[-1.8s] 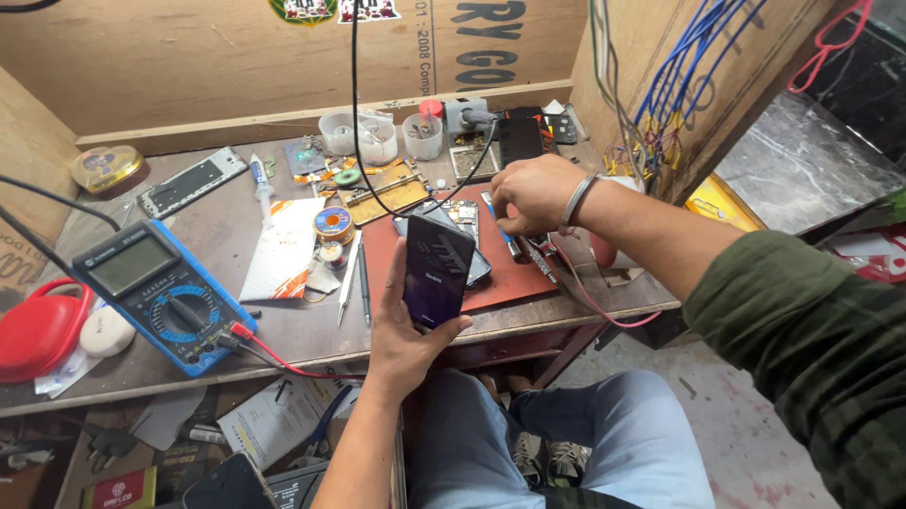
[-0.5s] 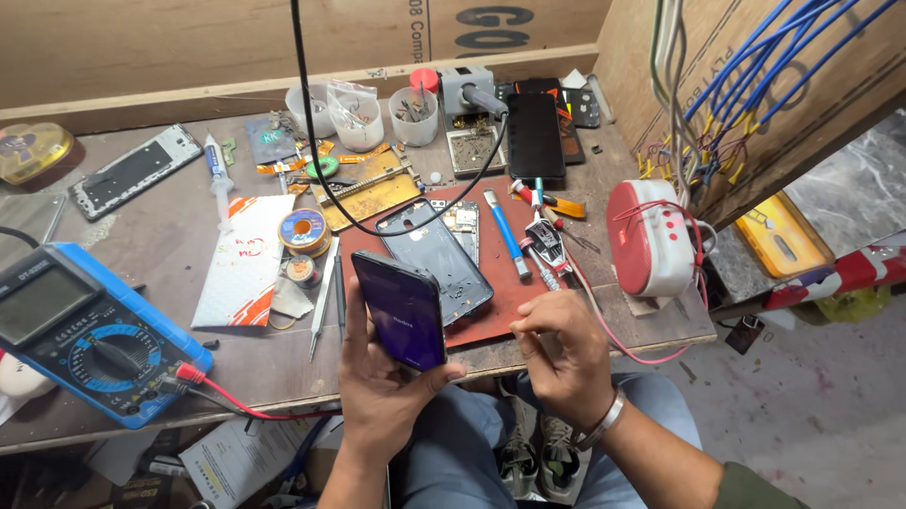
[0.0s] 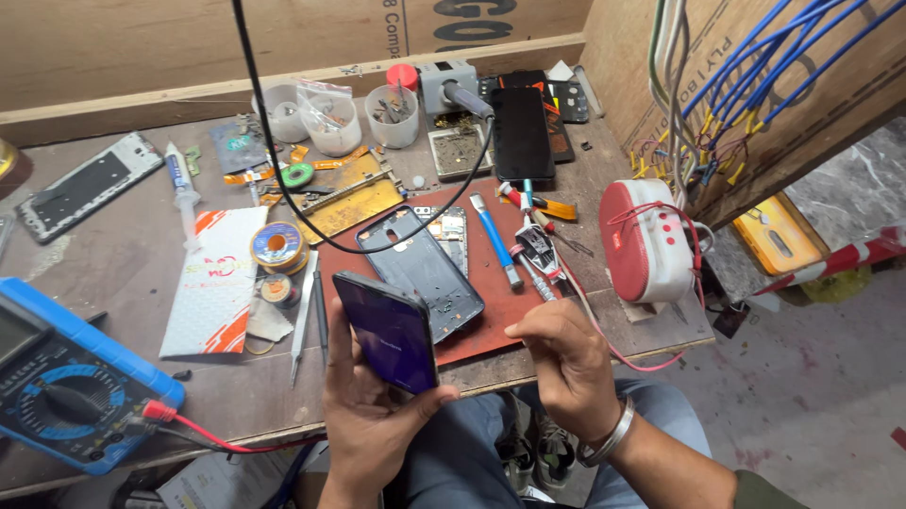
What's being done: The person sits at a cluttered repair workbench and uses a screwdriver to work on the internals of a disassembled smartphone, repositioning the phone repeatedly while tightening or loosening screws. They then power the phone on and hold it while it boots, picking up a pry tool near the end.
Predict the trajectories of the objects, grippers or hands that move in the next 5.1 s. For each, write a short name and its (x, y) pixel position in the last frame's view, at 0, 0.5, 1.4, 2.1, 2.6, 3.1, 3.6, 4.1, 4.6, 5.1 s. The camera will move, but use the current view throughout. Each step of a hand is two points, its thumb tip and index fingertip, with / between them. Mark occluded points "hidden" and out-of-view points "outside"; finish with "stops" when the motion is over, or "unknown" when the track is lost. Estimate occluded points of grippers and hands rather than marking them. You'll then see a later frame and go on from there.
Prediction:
dark smartphone with purple boot screen: (388, 334) (400, 321) (373, 301) (376, 309) (380, 309) (380, 311) stops
blue-handled pry tool: (495, 242) (495, 242) (495, 228) (526, 221) (519, 237) (509, 218) (552, 197) (577, 257) (578, 297) (582, 302)
left hand: (449, 395)/(331, 300) (463, 380)/(341, 289) (453, 353)/(315, 267) (449, 365)/(323, 272) (450, 368)/(328, 272) (450, 368)/(324, 273) (448, 367)/(325, 275) (449, 370)/(324, 279) stops
right hand: (532, 337)/(518, 332) (518, 335)/(543, 318) (504, 275)/(514, 258) (555, 256)/(567, 223) (539, 241)/(542, 219) (503, 251)/(518, 179) (548, 218)/(597, 163) (591, 274)/(647, 261) (619, 315)/(616, 312) (623, 320)/(622, 317)

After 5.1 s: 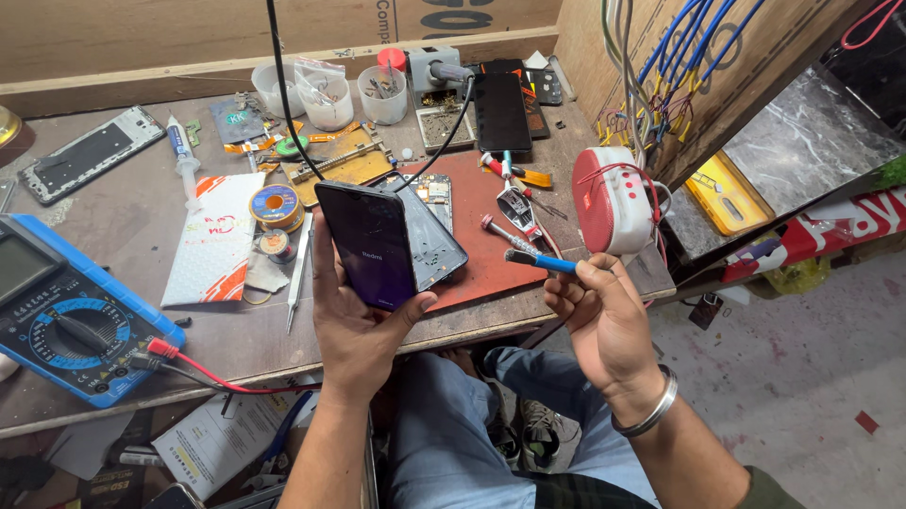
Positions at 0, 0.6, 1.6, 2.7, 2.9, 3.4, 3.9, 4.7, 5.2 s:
blue-handled pry tool: (556, 264) (558, 266) (733, 209) (758, 181) (751, 185) (733, 192) (774, 210) (692, 263) (764, 271)
right hand: (590, 267)/(589, 265) (590, 270)/(590, 265) (748, 250)/(763, 212) (752, 214)/(778, 181) (744, 215)/(766, 182) (730, 222)/(736, 194) (772, 244)/(764, 226) (718, 296)/(711, 286) (811, 279)/(791, 275)

